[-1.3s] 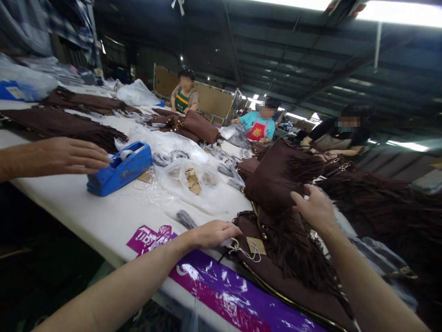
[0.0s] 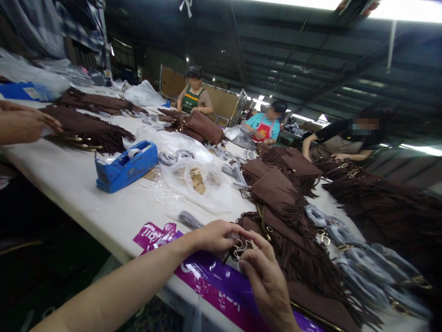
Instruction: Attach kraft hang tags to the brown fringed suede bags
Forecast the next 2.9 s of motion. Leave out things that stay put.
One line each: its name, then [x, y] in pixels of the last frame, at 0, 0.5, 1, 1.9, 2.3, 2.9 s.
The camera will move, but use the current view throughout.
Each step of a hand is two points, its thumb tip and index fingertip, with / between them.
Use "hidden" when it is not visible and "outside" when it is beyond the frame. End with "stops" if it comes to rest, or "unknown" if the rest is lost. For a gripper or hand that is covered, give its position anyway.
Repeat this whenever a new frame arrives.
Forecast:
brown fringed suede bag: [304, 281] [322, 293] [307, 276] stops
kraft hang tag: hidden hidden [263, 250] [237, 250] [243, 238] [243, 235]
left hand: [233, 244]/[250, 241] [247, 251]/[246, 257] [237, 233]/[244, 231] [237, 226]/[240, 220] [232, 231]/[235, 233] [236, 247]/[246, 256]
right hand: [246, 255]/[241, 261] [257, 235]/[249, 234] [261, 257]/[256, 247] [235, 229]/[238, 242] [250, 222]/[248, 234] [254, 220]/[249, 230]

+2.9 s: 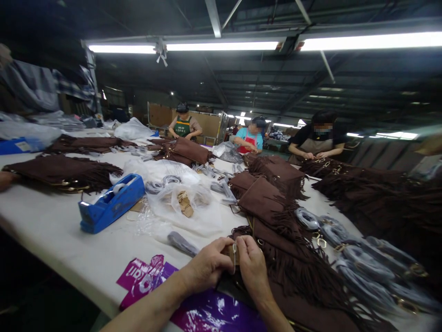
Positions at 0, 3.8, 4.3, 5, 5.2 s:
kraft hang tag: [231, 255] hidden [205, 239] stops
piece of clear tape: hidden [83, 197] [170, 215] [289, 280] [365, 293]
right hand: [239, 238]/[237, 248] [85, 197]/[95, 203] [177, 209]/[177, 216] [301, 292]/[288, 281] [403, 299]/[383, 297]

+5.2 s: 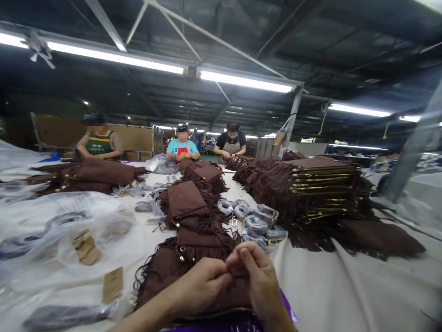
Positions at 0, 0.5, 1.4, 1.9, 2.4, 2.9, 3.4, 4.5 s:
brown fringed suede bag: [190, 281] [190, 281] [190, 281] [190, 281] [190, 281] [203, 294] [194, 296] [200, 274]
coiled strap in plastic wrap: [253, 240] [252, 227] [145, 321] outside outside outside outside outside
piece of clear tape: [231, 258] [282, 248] hidden hidden hidden [255, 329] hidden hidden
left hand: [233, 276]/[232, 293] [260, 236]/[260, 230] [154, 306]/[163, 307] [164, 308]/[167, 321] outside [197, 320]/[188, 301] [180, 273]/[182, 280] [178, 264]/[178, 267]
right hand: [242, 251]/[237, 255] [288, 250]/[283, 250] [161, 319]/outside [154, 328]/outside outside outside [208, 317]/[210, 329] [177, 280]/[176, 288]

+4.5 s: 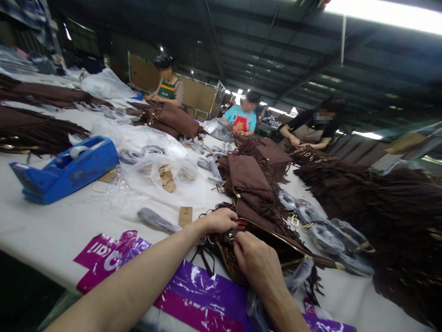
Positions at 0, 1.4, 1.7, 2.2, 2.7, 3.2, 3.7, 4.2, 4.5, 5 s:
brown fringed suede bag: [266, 254] [264, 250] [258, 253] [257, 242] [266, 253] [263, 248] [263, 247] [263, 251] stops
coiled strap in plastic wrap: [266, 309] [264, 325] [258, 330] [250, 280] [277, 299] [276, 288] [270, 290] [257, 285] [257, 287] [260, 288]
left hand: [237, 229]/[236, 231] [223, 239]/[225, 238] [223, 231]/[231, 231] [238, 228]/[238, 222] [255, 247]/[251, 254] [253, 240]/[248, 245] [248, 232]/[243, 238] [236, 239]/[235, 243] [234, 239]/[234, 243] [235, 242]/[236, 247]
right hand: [239, 243]/[236, 248] [235, 241]/[233, 244] [237, 228]/[233, 235] [239, 212]/[240, 223] unknown

